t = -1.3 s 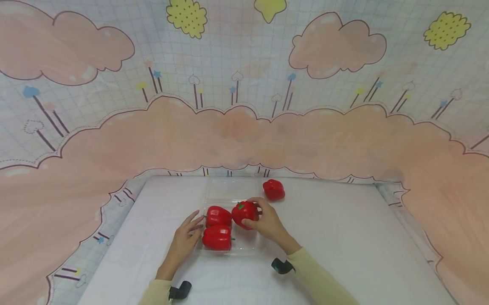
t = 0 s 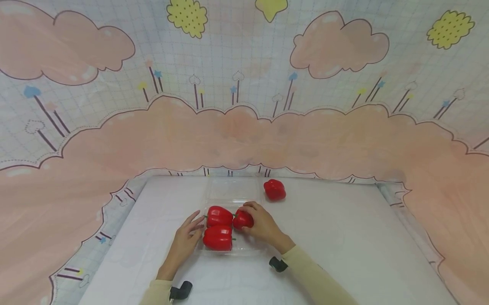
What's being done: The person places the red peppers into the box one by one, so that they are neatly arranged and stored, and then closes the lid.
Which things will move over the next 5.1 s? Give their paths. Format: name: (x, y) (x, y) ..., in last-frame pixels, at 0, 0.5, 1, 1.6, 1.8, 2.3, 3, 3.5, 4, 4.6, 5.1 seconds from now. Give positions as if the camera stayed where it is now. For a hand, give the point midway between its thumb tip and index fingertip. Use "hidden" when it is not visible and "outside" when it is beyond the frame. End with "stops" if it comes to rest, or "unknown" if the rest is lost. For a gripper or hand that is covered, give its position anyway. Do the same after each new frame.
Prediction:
right hand: (235, 219) (236, 219) (239, 218) (249, 208) (253, 205) (269, 194) (275, 191) (275, 190) stops

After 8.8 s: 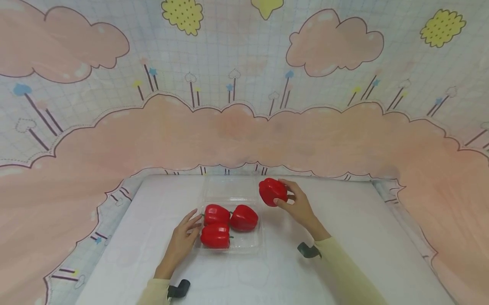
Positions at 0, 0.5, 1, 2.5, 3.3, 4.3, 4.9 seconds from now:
red bell pepper: (273, 192) (270, 199) (270, 202) (254, 220) (246, 228) (246, 233) (245, 234)
right hand: (271, 190) (268, 197) (267, 198) (249, 218) (241, 228) (239, 233) (243, 231)

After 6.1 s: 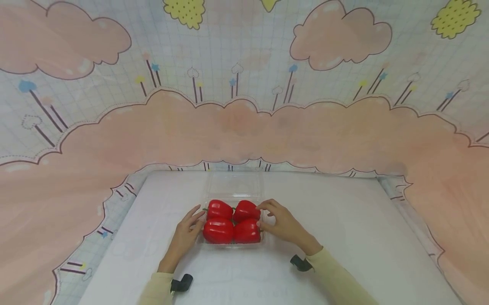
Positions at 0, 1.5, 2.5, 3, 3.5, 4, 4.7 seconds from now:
right hand: (251, 217) (261, 194) (262, 182) (259, 182) stops

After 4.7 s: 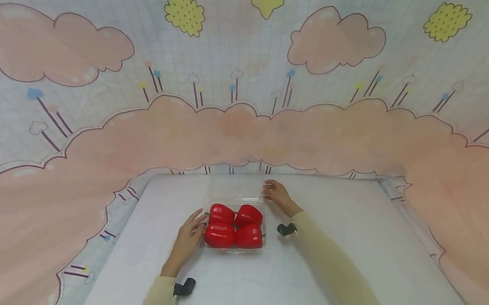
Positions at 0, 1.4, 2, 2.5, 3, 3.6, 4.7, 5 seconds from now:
left hand: (201, 220) (200, 220) (199, 219) (194, 210) (185, 195) (189, 182) (189, 200) (191, 209)
right hand: (259, 187) (259, 182) (259, 185) (261, 188) (262, 194) (263, 200) (266, 203) (263, 211)

